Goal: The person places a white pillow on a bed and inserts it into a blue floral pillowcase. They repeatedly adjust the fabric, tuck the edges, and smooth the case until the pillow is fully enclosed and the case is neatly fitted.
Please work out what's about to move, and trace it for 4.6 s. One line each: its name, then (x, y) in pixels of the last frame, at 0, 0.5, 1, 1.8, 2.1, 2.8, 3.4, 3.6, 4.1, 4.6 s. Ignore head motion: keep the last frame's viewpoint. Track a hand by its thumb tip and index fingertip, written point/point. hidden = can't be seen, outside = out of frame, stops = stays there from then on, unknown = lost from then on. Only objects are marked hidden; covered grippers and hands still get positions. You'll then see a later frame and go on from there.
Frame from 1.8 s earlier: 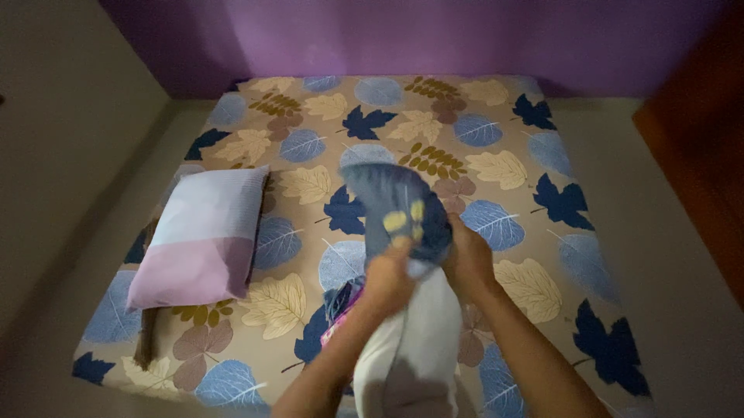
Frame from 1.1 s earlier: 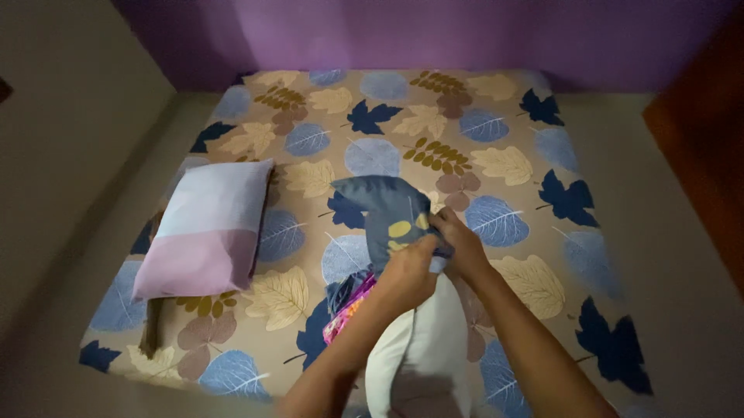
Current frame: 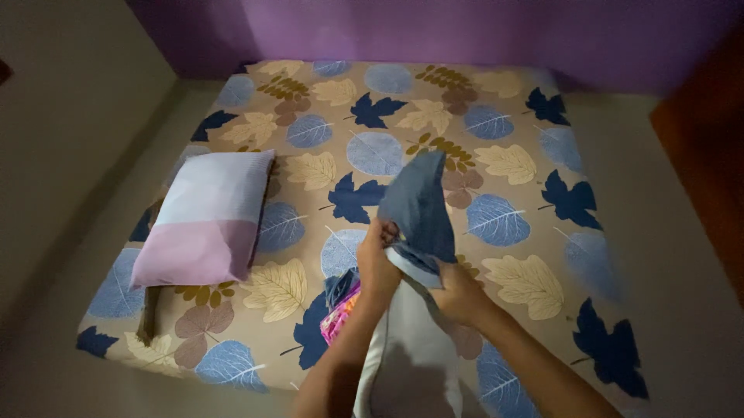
white pillow: (409, 331) (421, 332) (420, 325) (479, 315) (429, 325) (398, 300) (387, 320) (399, 309) (515, 296) (484, 303)
blue leaf-print pillowcase: (418, 211) (409, 224) (421, 205) (434, 179) (436, 183) (398, 174) (391, 156) (373, 183) (393, 179) (345, 247)
left hand: (408, 245)/(394, 230) (442, 282)/(431, 255) (416, 251)/(416, 234) (443, 260)/(433, 248) (454, 291)/(414, 236) (354, 230)/(338, 213) (308, 222)/(292, 202) (292, 231)/(275, 211) (406, 238)/(404, 224) (440, 265)/(424, 218)
right hand: (427, 288)/(421, 258) (422, 213)/(444, 183) (435, 233)/(463, 180) (504, 194)/(503, 186) (448, 238)/(452, 221) (452, 246)/(446, 242) (466, 212)/(470, 220) (460, 212)/(470, 204) (430, 246)/(452, 198) (438, 248)/(448, 198)

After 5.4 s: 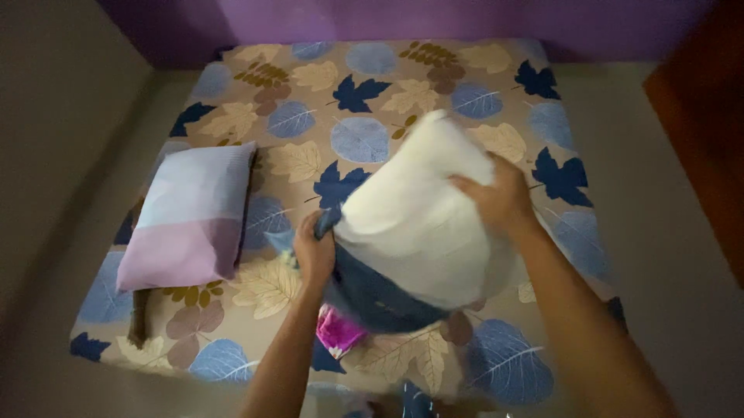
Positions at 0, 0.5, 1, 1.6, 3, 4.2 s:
white pillow: (424, 226) (436, 193) (402, 173) (398, 187) (432, 213) (393, 236)
blue leaf-print pillowcase: (366, 293) (410, 266) (362, 290) (432, 262) (410, 268) (395, 273)
left hand: (333, 224)/(327, 210) (387, 202)/(371, 187) (346, 189)/(342, 182) (307, 252)/(307, 241) (315, 190)/(311, 184) (261, 196)/(262, 204)
right hand: (448, 181)/(467, 168) (428, 157)/(454, 123) (446, 274)/(445, 279) (510, 192)/(504, 195) (509, 224)/(495, 216) (508, 226)/(502, 216)

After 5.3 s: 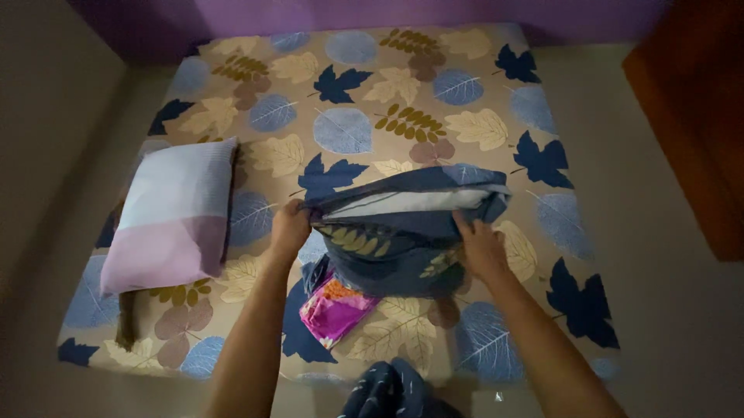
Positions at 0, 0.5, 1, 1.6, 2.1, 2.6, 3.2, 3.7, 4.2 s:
white pillow: (401, 203) (369, 192) (391, 208) (418, 230) (389, 219) hidden hidden hidden hidden
blue leaf-print pillowcase: (401, 238) (375, 231) (387, 219) (394, 238) (378, 229) (392, 248) (401, 254) (370, 260) (332, 300)
left hand: (306, 209)/(311, 209) (262, 220)/(263, 222) (261, 135)/(264, 129) (327, 174)/(330, 167) (392, 235)/(385, 238) (351, 236)/(320, 238) (350, 253)/(327, 258) (349, 243)/(335, 238) (360, 255)/(362, 257)
right hand: (465, 249)/(456, 215) (463, 174)/(462, 184) (526, 200)/(531, 209) (417, 287)/(424, 251) (397, 272)/(404, 257) (473, 240)/(476, 248) (475, 230)/(474, 231) (455, 226)/(450, 225) (408, 250)/(409, 254)

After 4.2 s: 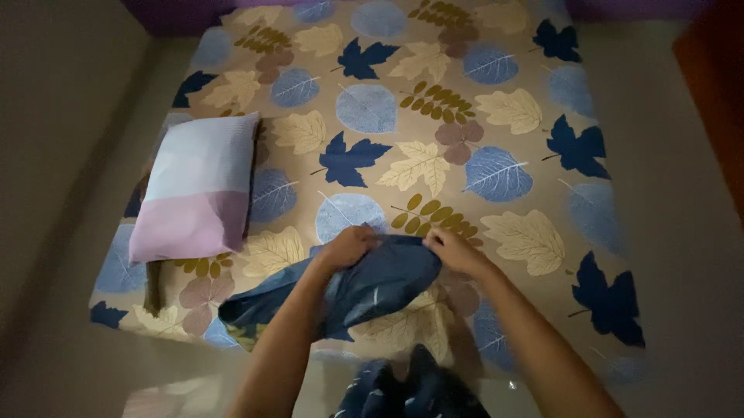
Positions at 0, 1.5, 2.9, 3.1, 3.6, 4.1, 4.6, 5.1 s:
blue leaf-print pillowcase: (346, 284) (370, 170) (482, 267) (487, 269) (483, 259) (483, 252) (490, 248) (491, 262)
left hand: (377, 242)/(379, 245) (417, 105)/(407, 83) (436, 271)/(411, 249) (434, 284)/(414, 259) (391, 247)/(384, 254) (406, 281)/(380, 246) (441, 277)/(407, 244) (389, 260)/(367, 264)
right hand: (425, 241)/(425, 245) (487, 205)/(486, 200) (502, 271)/(516, 252) (526, 307)/(540, 287) (615, 329)/(610, 330) (606, 315)/(606, 319) (590, 250)/(603, 248) (518, 321)/(535, 307)

